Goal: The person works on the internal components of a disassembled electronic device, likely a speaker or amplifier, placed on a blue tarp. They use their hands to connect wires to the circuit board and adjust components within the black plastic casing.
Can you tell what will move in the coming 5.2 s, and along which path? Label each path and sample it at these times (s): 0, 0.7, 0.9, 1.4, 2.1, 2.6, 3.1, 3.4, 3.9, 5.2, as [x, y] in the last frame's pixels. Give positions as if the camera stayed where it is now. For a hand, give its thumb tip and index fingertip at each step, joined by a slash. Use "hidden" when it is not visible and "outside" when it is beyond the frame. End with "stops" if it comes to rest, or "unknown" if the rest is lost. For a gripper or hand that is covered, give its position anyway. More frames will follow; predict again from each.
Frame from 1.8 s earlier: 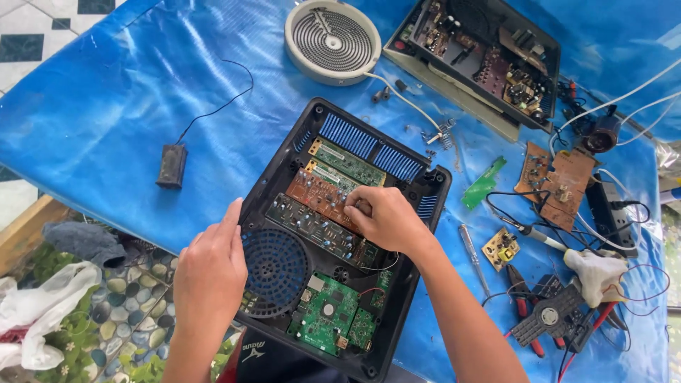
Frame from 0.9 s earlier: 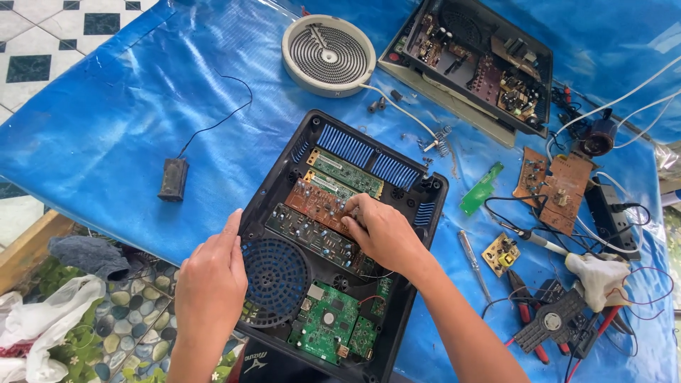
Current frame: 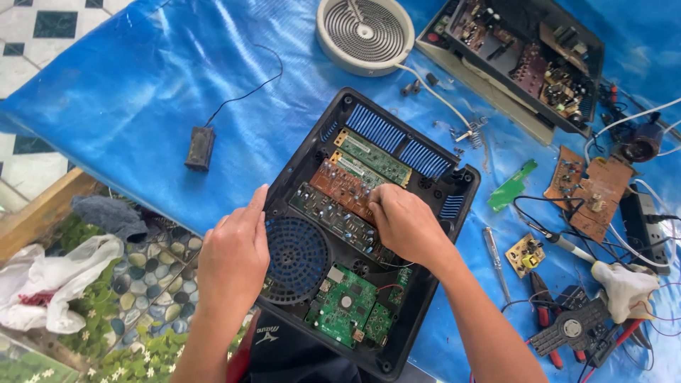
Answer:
thin white wire: [405, 266] [402, 265] [400, 265] [400, 265] [407, 265] [409, 263] [415, 260] [416, 256] [417, 256] [415, 261]
left hand: [261, 219]/[261, 187] [258, 217]/[262, 190] [258, 218]/[262, 191] [257, 216]/[262, 191] [258, 217]/[263, 191] [257, 217]/[263, 191] [257, 217]/[263, 191] [257, 216]/[262, 191] [257, 218]/[263, 191] [322, 231]/[347, 204]
right hand: [375, 204]/[379, 214] [382, 216]/[383, 211] [382, 213]/[385, 211] [381, 211]/[383, 209] [381, 210]/[371, 202] [381, 209]/[371, 205] [380, 211]/[372, 203] [373, 208]/[370, 204] stops

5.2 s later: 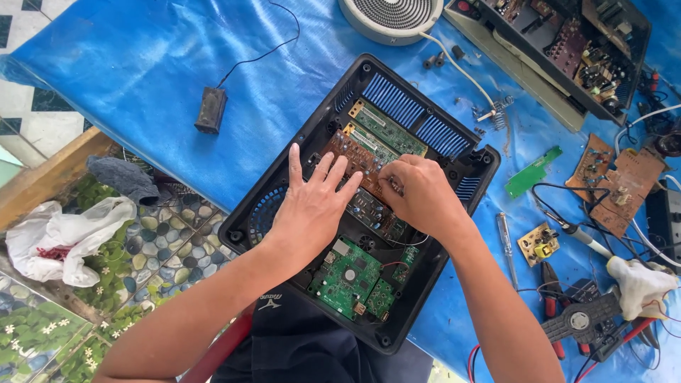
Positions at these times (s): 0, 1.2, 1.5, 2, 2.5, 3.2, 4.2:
left hand: [331, 203]/[357, 178] [330, 203]/[357, 178] [331, 202]/[356, 178] [332, 202]/[357, 178] [332, 202]/[357, 177] [334, 200]/[358, 172] [355, 192]/[354, 172]

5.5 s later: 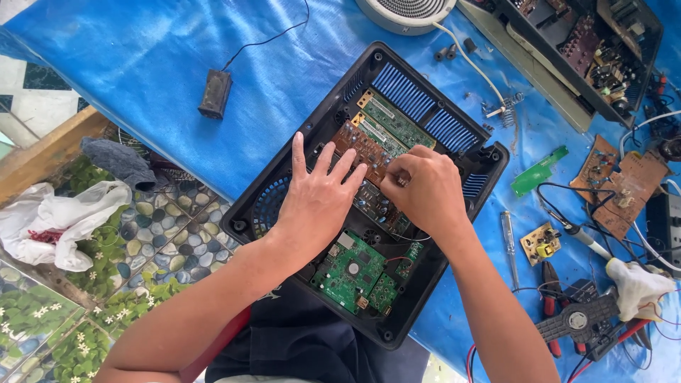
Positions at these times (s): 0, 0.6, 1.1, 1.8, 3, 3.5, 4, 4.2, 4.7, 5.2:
thin white wire: [425, 238] [408, 239] [417, 239] [414, 239] [426, 237] [423, 238] [419, 239] [424, 239] [430, 235] [429, 236]
right hand: [387, 175]/[388, 176] [391, 180]/[395, 180] [394, 180]/[396, 177] [391, 175]/[395, 175] [394, 182]/[393, 176] [390, 177]/[393, 178] [392, 179]/[392, 178] [395, 179]/[393, 179] [403, 186]/[397, 182] [407, 195]/[392, 187]

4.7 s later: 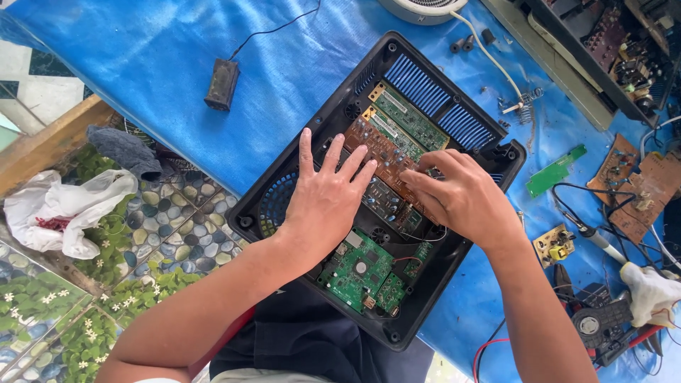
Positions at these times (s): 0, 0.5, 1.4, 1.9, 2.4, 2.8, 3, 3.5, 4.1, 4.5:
left hand: [349, 195]/[372, 166] [350, 195]/[372, 166] [353, 196]/[372, 167] [354, 195]/[373, 166] [356, 193]/[372, 166] [362, 197]/[377, 165] [359, 197]/[384, 148] [301, 182]/[298, 134] [286, 176]/[280, 145] [284, 170]/[284, 150]
right hand: [415, 185]/[409, 181] [420, 195]/[404, 186] [406, 178]/[408, 174] [410, 180]/[407, 173] [409, 182]/[405, 173] [415, 188]/[411, 168] [419, 193]/[417, 169] [419, 196]/[418, 172] [451, 184]/[447, 176] [448, 182]/[445, 174]

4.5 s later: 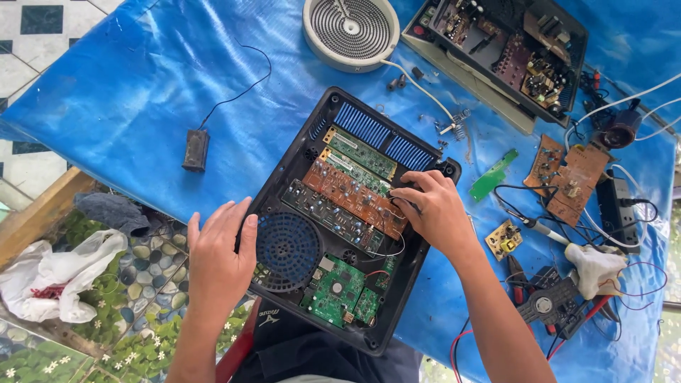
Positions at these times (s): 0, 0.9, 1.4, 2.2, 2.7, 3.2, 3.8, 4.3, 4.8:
left hand: [253, 217]/[252, 200] [257, 222]/[253, 202] [255, 224]/[251, 204] [215, 213]/[222, 197] [231, 205]/[239, 188] [218, 212]/[240, 201] [203, 224]/[229, 205] [207, 227]/[233, 210] [209, 226]/[234, 211]
right hand: [398, 201]/[394, 195] [391, 198]/[386, 187] [398, 194]/[391, 184] [429, 228]/[425, 210] [422, 232]/[419, 216] [441, 270]/[444, 238] [410, 313]/[420, 274] [416, 314]/[422, 277] [421, 301]/[429, 266]

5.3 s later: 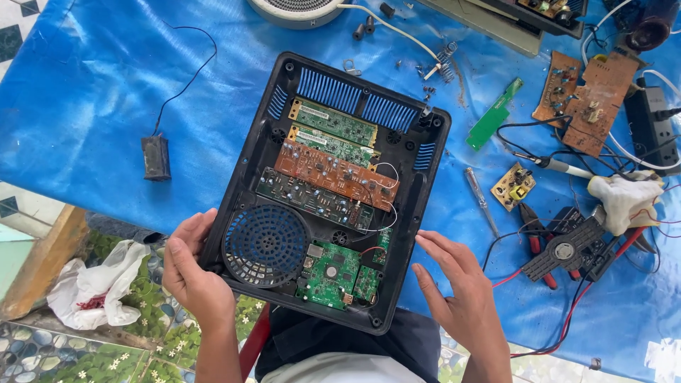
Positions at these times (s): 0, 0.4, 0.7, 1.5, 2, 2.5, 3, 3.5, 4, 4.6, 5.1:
thin white wire: [396, 216] [396, 216] [396, 216] [385, 227] [383, 228] [386, 227] [396, 219] stops
left hand: [174, 241]/[201, 218] [173, 242]/[201, 218] [173, 242]/[201, 218] [173, 241]/[203, 218] [172, 241]/[202, 216] [172, 241]/[201, 217] [175, 242]/[200, 218] [184, 243]/[204, 218] [187, 240]/[208, 217] [194, 247]/[211, 221] [172, 257]/[196, 229]
right hand: [415, 271]/[417, 236] [416, 264]/[416, 234] [415, 255]/[414, 228] [386, 206]/[389, 205] [390, 202]/[392, 202] [389, 203]/[388, 203] [419, 223]/[432, 198] [419, 224]/[428, 194] [434, 254]/[439, 224] [436, 273]/[438, 245] [428, 293]/[430, 267]

